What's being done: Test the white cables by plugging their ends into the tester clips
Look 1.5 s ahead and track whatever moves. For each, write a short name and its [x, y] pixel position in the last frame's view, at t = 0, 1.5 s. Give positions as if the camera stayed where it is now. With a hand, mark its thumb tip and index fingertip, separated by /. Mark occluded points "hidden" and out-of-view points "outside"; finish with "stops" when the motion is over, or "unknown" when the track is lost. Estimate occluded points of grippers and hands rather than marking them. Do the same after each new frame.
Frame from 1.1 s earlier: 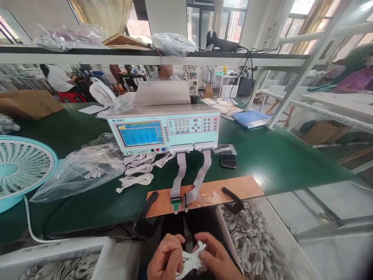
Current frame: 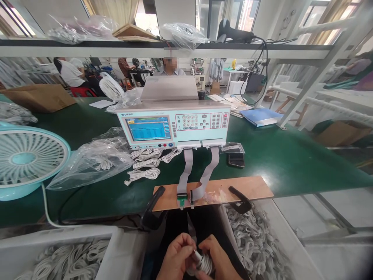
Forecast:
coiled white cable: [204, 263] [193, 251]
left hand: [194, 244]/[191, 246] [190, 223]/[193, 231]
right hand: [204, 272]/[201, 253] [195, 233]/[195, 243]

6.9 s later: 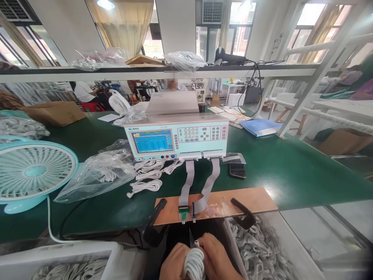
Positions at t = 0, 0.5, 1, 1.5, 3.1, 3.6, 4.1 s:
coiled white cable: hidden [174, 239] [172, 235] [173, 232] [173, 224] [173, 225] hidden
coiled white cable: [194, 264] [196, 252] [197, 244] [195, 243] [191, 232] [192, 233] [202, 251]
left hand: [200, 260]/[197, 263] [188, 241]/[189, 235] [187, 239]/[187, 235] [188, 229]/[188, 231] [186, 221]/[187, 229] [186, 221]/[185, 227] [213, 267]/[210, 255]
right hand: [200, 247]/[197, 253] [195, 227]/[190, 231] [193, 223]/[190, 229] [193, 224]/[190, 228] unknown

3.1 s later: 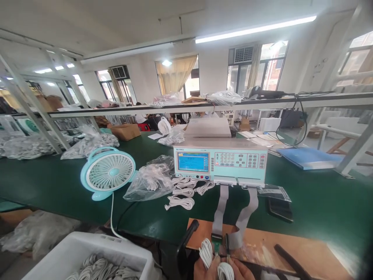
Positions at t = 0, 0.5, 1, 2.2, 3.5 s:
coiled white cable: [226, 271] [226, 273] outside hidden hidden
left hand: [220, 253]/[219, 264] [220, 254]/[218, 262] outside [229, 275]/outside [220, 259]/[216, 276]

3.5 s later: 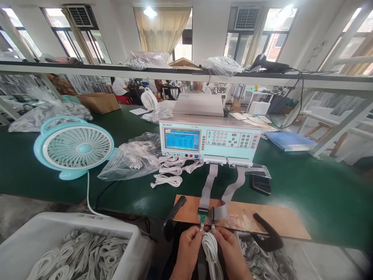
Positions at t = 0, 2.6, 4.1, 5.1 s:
right hand: [212, 229]/[208, 233] [214, 229]/[210, 237] outside/[220, 263] outside

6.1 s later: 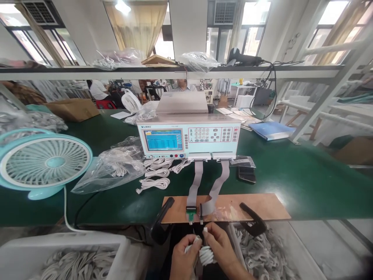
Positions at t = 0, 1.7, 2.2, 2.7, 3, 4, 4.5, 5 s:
coiled white cable: [206, 255] [201, 239] [202, 247] [203, 258] outside hidden hidden hidden
coiled white cable: hidden hidden hidden hidden hidden outside [208, 272] [205, 251]
left hand: [201, 237]/[201, 244] [192, 226]/[195, 238] unknown

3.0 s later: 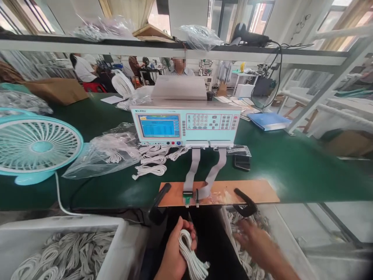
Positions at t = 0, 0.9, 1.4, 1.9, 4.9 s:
coiled white cable: hidden [205, 265] [202, 247] [200, 230] [195, 228]
left hand: [184, 218]/[188, 227] [204, 248]/[204, 253] [196, 230]/[193, 227] [190, 231]/[191, 219] [150, 233]/[152, 237]
right hand: [233, 236]/[233, 235] [203, 246]/[204, 246] [203, 227]/[202, 234] [198, 212]/[198, 219] [194, 208]/[192, 211]

